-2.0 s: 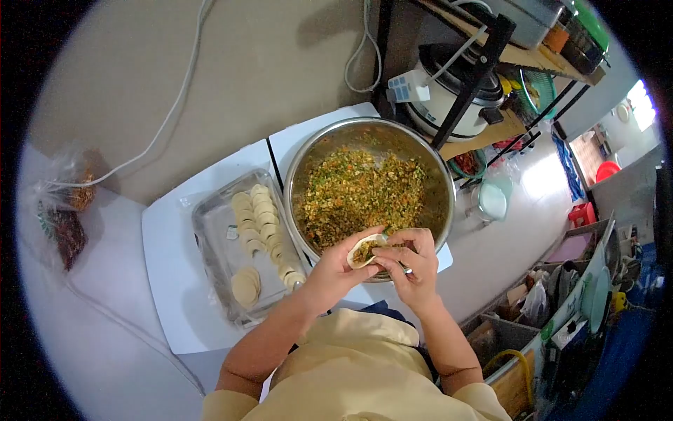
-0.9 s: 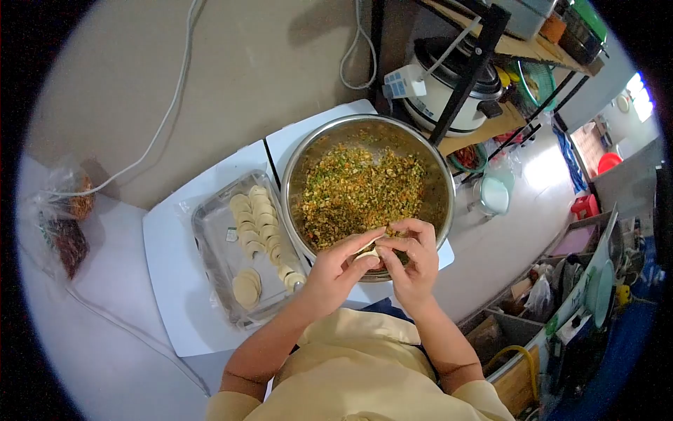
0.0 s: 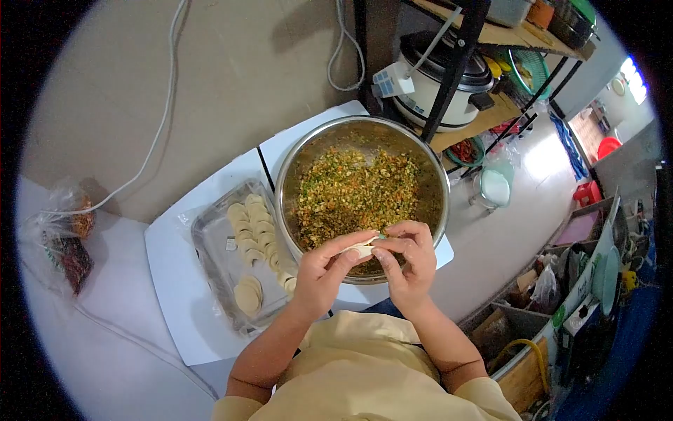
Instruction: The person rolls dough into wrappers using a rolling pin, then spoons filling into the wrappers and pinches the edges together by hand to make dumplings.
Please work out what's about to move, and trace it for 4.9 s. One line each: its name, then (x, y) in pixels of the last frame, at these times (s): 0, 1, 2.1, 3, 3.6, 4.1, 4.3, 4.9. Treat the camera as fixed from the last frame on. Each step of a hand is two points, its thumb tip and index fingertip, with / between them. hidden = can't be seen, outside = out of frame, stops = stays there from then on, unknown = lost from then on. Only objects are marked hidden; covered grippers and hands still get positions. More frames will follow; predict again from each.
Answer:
left hand: (355, 252)/(367, 234) (347, 241)/(352, 233) (356, 247)/(353, 230) (370, 258)/(362, 217) (364, 259)/(356, 212) (361, 257)/(361, 207) (372, 253)/(374, 225) (376, 254)/(377, 238)
right hand: (375, 254)/(379, 237) (370, 234)/(369, 222) (369, 247)/(370, 240) (369, 246)/(365, 237) (361, 253)/(359, 248) (358, 252)/(357, 247) (370, 239)/(371, 234) (375, 237)/(372, 228)

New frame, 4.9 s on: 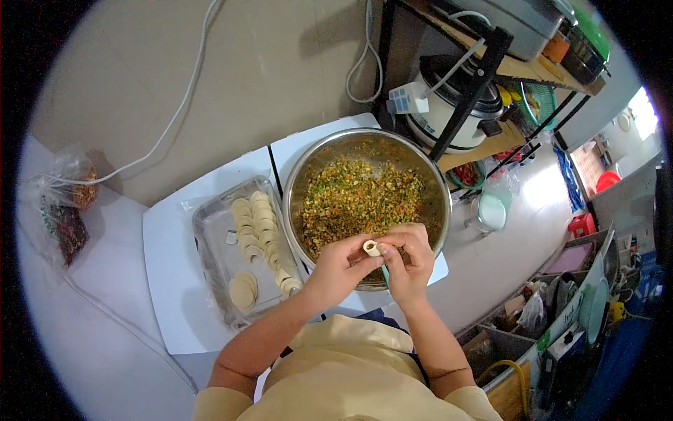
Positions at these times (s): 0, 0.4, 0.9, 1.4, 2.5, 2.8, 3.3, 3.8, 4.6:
filled dumpling wrapper: (372, 249) (373, 254) (371, 265) (367, 271) (360, 258) (356, 254) (350, 259) (325, 267) (308, 295)
left hand: (380, 261)/(382, 246) (380, 262)/(384, 252) (375, 264)/(380, 262) (375, 268)/(380, 271) (367, 275)/(373, 262) (365, 266)/(371, 253) (346, 270)/(355, 262) (313, 279)/(323, 274) (307, 308)/(308, 280)
right hand: (382, 244)/(380, 235) (380, 247)/(379, 240) (377, 251)/(375, 246) (375, 252)/(373, 252) (366, 245)/(356, 242) (370, 246)/(355, 239) (362, 264)/(368, 275) (337, 285)/(340, 293) (303, 296)/(297, 286)

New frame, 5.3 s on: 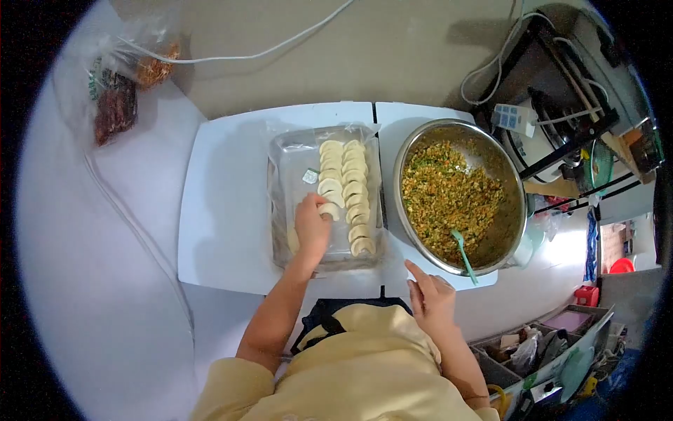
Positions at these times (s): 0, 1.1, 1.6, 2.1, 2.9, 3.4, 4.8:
round dumpling wrapper: (293, 241) (293, 241) (306, 239) (302, 236) (323, 234) (369, 211) (449, 213)
teal plastic spoon: (464, 255) (464, 255) (465, 255) (480, 250) (442, 214) (449, 221) (503, 238)
left hand: (323, 213)/(323, 204) (305, 237)/(299, 224) (303, 237)/(293, 226) (297, 232)/(291, 225) (311, 223)/(320, 216) (368, 202)/(374, 195) (447, 195)/(459, 199)
right hand: (413, 284)/(409, 263) (485, 280)/(482, 263) (467, 278)/(469, 260) (484, 262)/(485, 252) (463, 219)/(451, 217) (477, 223)/(463, 222) (505, 270)/(502, 253)

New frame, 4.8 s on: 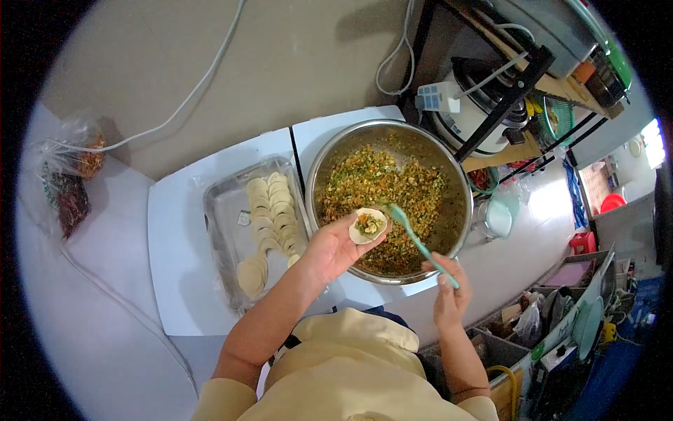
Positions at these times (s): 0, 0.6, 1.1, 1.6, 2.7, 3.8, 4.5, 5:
round dumpling wrapper: (368, 226) (381, 242) (380, 256) (379, 265) stops
teal plastic spoon: (421, 245) (415, 250) (400, 233) stops
left hand: (354, 212)/(375, 209) (368, 227)/(391, 221) (369, 239)/(393, 235) (377, 250)/(392, 252) (379, 252)/(386, 255) (384, 246)/(391, 248) stops
right hand: (435, 277)/(430, 258) (402, 274)/(411, 258) (404, 252)/(405, 248) (406, 247)/(407, 244) (394, 258)/(397, 252) (404, 249)/(400, 244) (399, 257)/(394, 245) (393, 253)/(397, 246)

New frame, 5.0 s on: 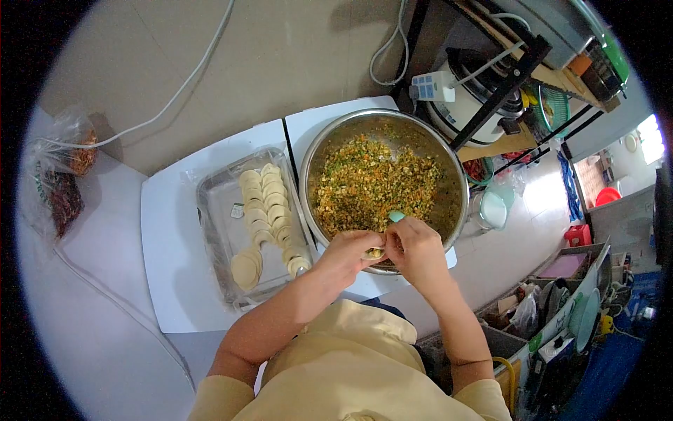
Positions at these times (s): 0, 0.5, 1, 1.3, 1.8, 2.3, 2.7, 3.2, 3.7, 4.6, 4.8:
round dumpling wrapper: (373, 253) (369, 249) (375, 249) (377, 251) (376, 245) (376, 240) (378, 241) (387, 251) (388, 245) (387, 237) (385, 236)
left hand: (380, 237)/(386, 237) (371, 225)/(382, 225) (378, 231)/(386, 233) (381, 232)/(389, 236) (368, 223)/(385, 225) (365, 222)/(388, 221) (385, 256)/(395, 228) (393, 267)/(400, 233) (385, 254)/(395, 231) (383, 240)/(396, 224) (381, 237)/(393, 224)
right hand: (389, 241)/(394, 234) (383, 249)/(382, 240) (392, 234)/(387, 225) (391, 236)/(387, 231) (388, 242)/(391, 233) (386, 261)/(390, 249) (387, 260)/(392, 248) (392, 264)/(394, 250) (398, 252)/(409, 239) (406, 238)/(407, 222) (408, 235)/(408, 223)

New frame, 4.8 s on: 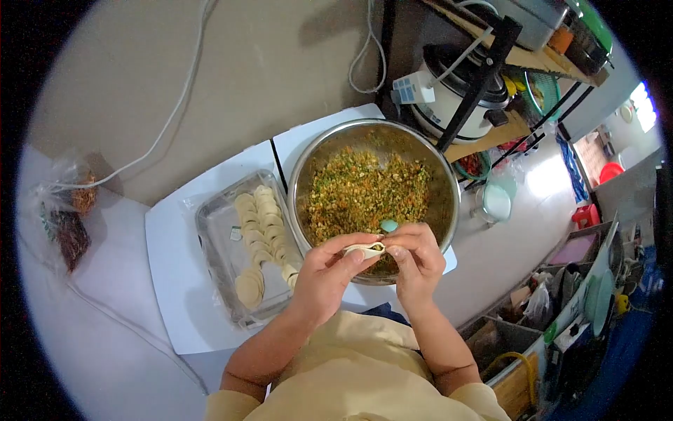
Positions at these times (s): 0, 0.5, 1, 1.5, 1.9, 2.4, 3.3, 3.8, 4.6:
left hand: (360, 253)/(372, 238) (362, 254)/(368, 239) (367, 258)/(365, 246) (373, 263)/(369, 233) (374, 264)/(371, 229) (376, 262)/(373, 223) (371, 266)/(375, 212) (372, 258)/(375, 239) (379, 274)/(383, 250)
right hand: (388, 248)/(386, 236) (384, 251)/(387, 242) (381, 254)/(384, 248) (380, 253)/(381, 245) (377, 254)/(376, 245) (375, 256)/(375, 247) (369, 252)/(368, 245) (384, 247)/(385, 237) (381, 275)/(376, 256)

